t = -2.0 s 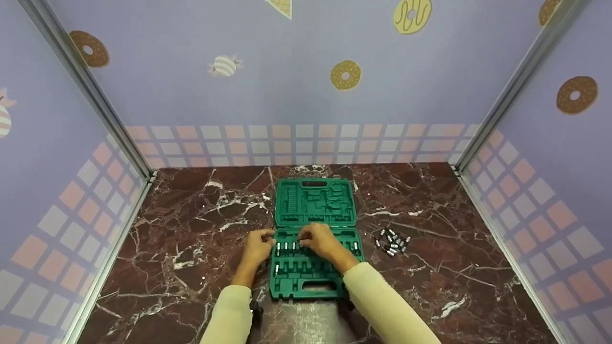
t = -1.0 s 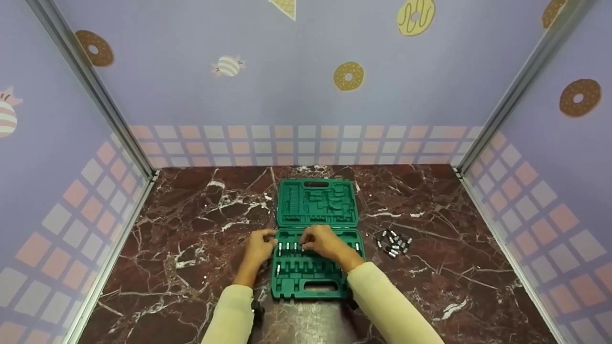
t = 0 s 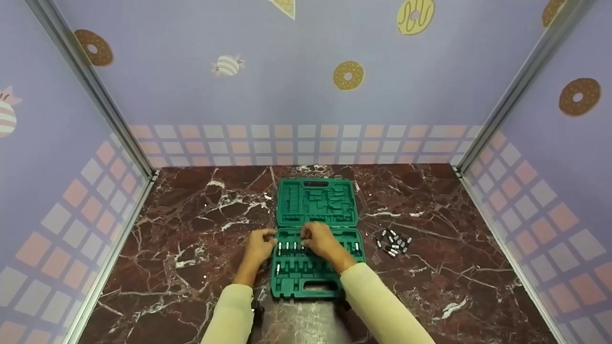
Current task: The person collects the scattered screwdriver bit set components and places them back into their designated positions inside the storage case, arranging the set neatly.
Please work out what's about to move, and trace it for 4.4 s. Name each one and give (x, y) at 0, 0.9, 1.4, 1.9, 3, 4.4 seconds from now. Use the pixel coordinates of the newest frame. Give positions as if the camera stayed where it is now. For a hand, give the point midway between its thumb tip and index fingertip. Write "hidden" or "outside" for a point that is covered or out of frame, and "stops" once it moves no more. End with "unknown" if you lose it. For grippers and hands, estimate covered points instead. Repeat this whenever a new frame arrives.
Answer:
right hand: (298, 237) (309, 235) (333, 230) (363, 232) (403, 239) (400, 248)

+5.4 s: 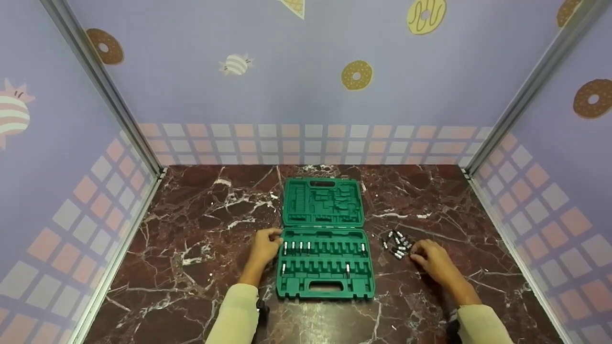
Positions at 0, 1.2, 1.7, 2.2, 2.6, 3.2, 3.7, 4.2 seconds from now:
chrome bit socket: (412, 252) (373, 245) (345, 246) (328, 248) (322, 248) (317, 247) stops
right hand: (408, 250) (370, 241) (341, 244) (324, 245) (317, 244) (312, 242) stops

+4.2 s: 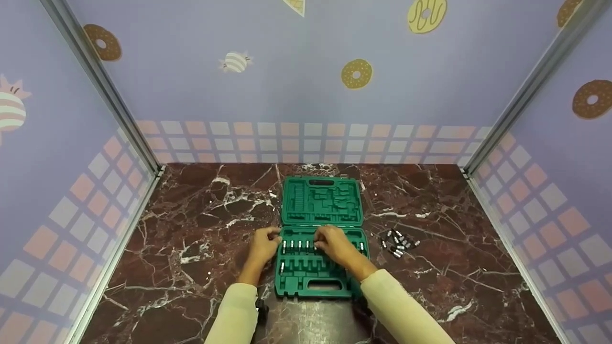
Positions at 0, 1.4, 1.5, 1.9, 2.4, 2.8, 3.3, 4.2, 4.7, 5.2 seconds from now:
right hand: (311, 238) (311, 236) (312, 236) (320, 237) (344, 233) (370, 231) (393, 232) (412, 234) stops

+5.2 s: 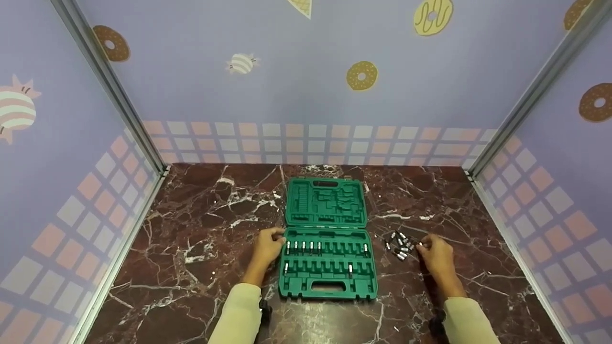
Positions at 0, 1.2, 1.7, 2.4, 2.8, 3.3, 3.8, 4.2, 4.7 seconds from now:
chrome bit socket: (420, 244) (394, 236) (367, 239) (339, 242) (331, 244) stops
right hand: (417, 240) (393, 230) (365, 233) (335, 236) (325, 239) stops

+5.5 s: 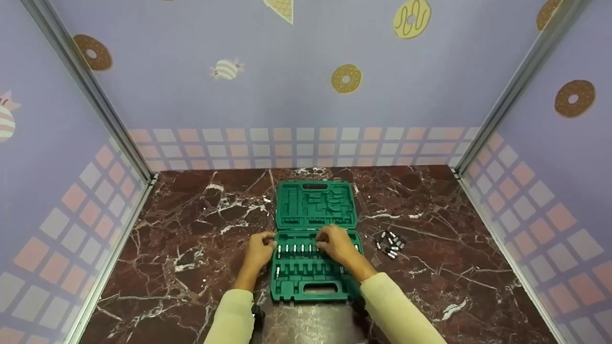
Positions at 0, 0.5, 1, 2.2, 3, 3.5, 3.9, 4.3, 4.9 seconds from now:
right hand: (313, 238) (323, 232) (345, 234) (395, 235) (397, 242) (397, 244) (397, 244) (398, 244) (391, 241)

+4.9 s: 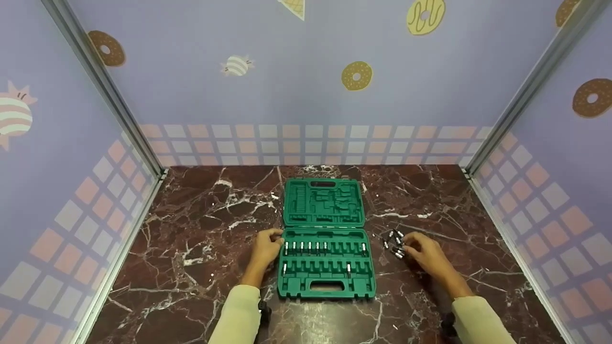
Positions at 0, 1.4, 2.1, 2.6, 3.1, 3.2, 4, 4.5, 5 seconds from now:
chrome bit socket: (403, 244) (354, 243) (336, 246) stops
right hand: (399, 240) (350, 240) (331, 240) (328, 241) (327, 238) (327, 237) (328, 237) (329, 237) (342, 235)

